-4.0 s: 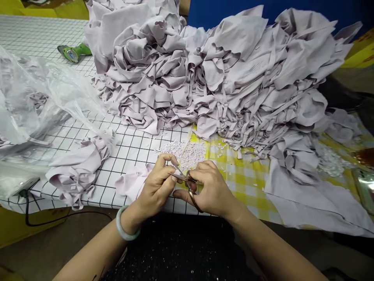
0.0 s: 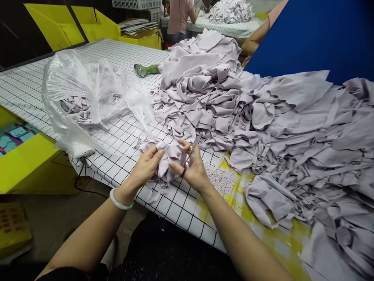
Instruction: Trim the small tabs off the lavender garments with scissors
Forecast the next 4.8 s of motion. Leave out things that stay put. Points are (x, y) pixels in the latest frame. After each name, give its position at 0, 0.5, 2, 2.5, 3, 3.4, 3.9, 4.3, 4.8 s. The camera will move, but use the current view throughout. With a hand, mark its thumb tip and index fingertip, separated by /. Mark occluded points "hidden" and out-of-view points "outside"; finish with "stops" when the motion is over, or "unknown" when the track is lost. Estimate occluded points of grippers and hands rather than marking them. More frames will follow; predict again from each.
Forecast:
metal scissors: (189, 155) (175, 151) (179, 163) (205, 189) (211, 191) (230, 189) (202, 188) (198, 184) (184, 168)
lavender garment: (169, 160) (166, 168) (169, 178) (183, 168) (190, 170) (187, 172) (185, 180) (178, 178) (161, 173)
left hand: (168, 150)/(168, 152) (160, 160)/(154, 171) (172, 153)/(175, 162) (196, 173)/(200, 183) (205, 178)/(209, 187) (219, 196)/(217, 200) (172, 179)/(176, 175) (175, 198)/(173, 202) (160, 182)/(170, 197)
right hand: (173, 163)/(181, 151) (170, 161)/(174, 151) (166, 171)/(172, 167) (192, 193)/(208, 198) (199, 195)/(219, 206) (220, 192)/(233, 205) (191, 191)/(198, 186) (188, 190)/(193, 183) (171, 172)/(177, 168)

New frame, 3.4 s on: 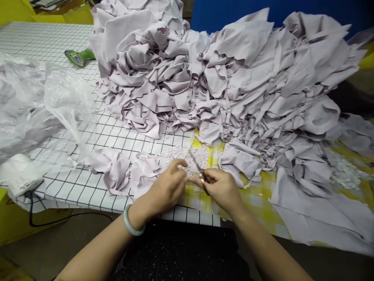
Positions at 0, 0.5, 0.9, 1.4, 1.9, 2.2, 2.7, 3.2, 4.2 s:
metal scissors: (200, 171) (174, 179) (169, 177) (142, 169) (139, 188) (157, 188) (174, 189) (185, 188) outside
lavender garment: (144, 174) (153, 179) (146, 178) (116, 183) (122, 205) (141, 202) (141, 196) (146, 184) outside
left hand: (188, 185)/(188, 189) (140, 182)/(143, 177) (147, 202)/(147, 206) (116, 197)/(133, 208) (113, 199)/(125, 205) (136, 184)/(145, 194) (159, 183)/(167, 194) (176, 180)/(179, 192) (312, 159)/(311, 120)
right hand: (190, 178)/(207, 185) (163, 187)/(170, 179) (161, 187)/(164, 177) (129, 179)/(134, 172) (118, 203)/(132, 191) (143, 206)/(155, 193) (162, 202)/(184, 199) (172, 195)/(193, 201) (358, 142)/outside

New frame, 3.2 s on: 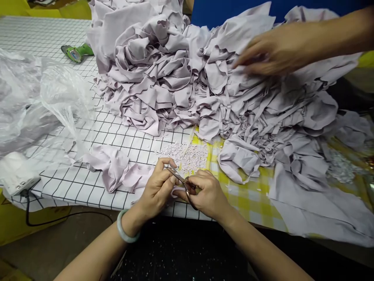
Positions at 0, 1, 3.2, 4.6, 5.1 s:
lavender garment: (146, 180) outside hidden hidden hidden
lavender garment: (111, 165) (111, 165) (78, 152) hidden hidden
clear plastic bag: (41, 105) (41, 105) (41, 105) outside hidden
left hand: (176, 176)/(180, 187) (312, 150)/(312, 111) (28, 138)/(19, 133) unknown
right hand: (173, 190)/(193, 196) (356, 133)/outside (89, 158)/(92, 159) unknown

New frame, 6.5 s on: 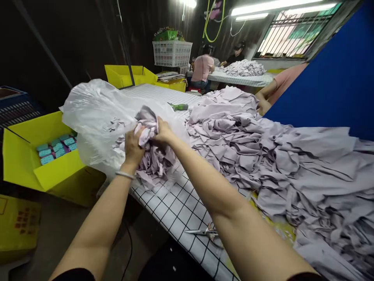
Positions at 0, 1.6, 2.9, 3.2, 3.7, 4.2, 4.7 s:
metal scissors: (206, 232) (206, 232) (253, 241) (256, 255) (268, 266) (270, 266) (274, 275)
lavender garment: hidden (184, 205) hidden (200, 217) (208, 220) (213, 221) (213, 221)
left hand: (145, 141)/(144, 132) (189, 219)/(196, 220) (213, 183)/(211, 191) (245, 228)/(248, 245) (255, 240)/(257, 257) (261, 245)/(264, 265) (266, 251)/(267, 269)
right hand: (150, 143)/(155, 121) (183, 215)/(184, 202) (247, 245)/(244, 237) (248, 270)/(255, 255) (255, 279)/(276, 279) (258, 276)/(275, 280) (260, 278)/outside

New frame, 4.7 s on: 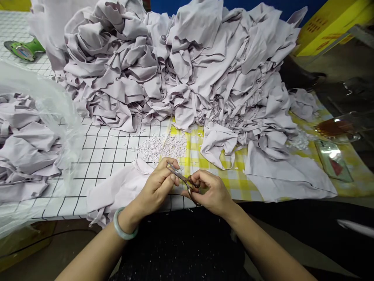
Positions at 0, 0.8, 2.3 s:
metal scissors: (187, 182) (159, 173) (155, 178)
lavender garment: (117, 191) (98, 183) (92, 199)
left hand: (174, 173)/(178, 186) (70, 148)/(58, 151) (132, 173)/(144, 186)
right hand: (181, 191)/(195, 188) (150, 183)/(158, 171) (147, 193)/(156, 179)

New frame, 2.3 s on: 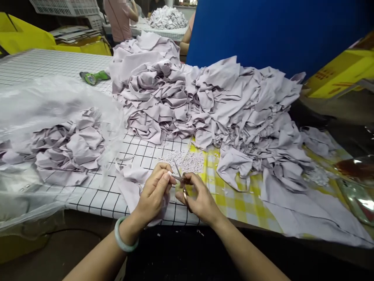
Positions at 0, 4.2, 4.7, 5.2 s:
metal scissors: (182, 182) (236, 198) (222, 203) (241, 191)
lavender garment: (137, 187) (159, 170) (167, 173) (177, 176)
left hand: (168, 173)/(174, 186) (155, 150)/(149, 155) unknown
right hand: (173, 195)/(180, 185) (237, 203)/(236, 195) (231, 208)/(234, 207) (234, 195)/(240, 197)

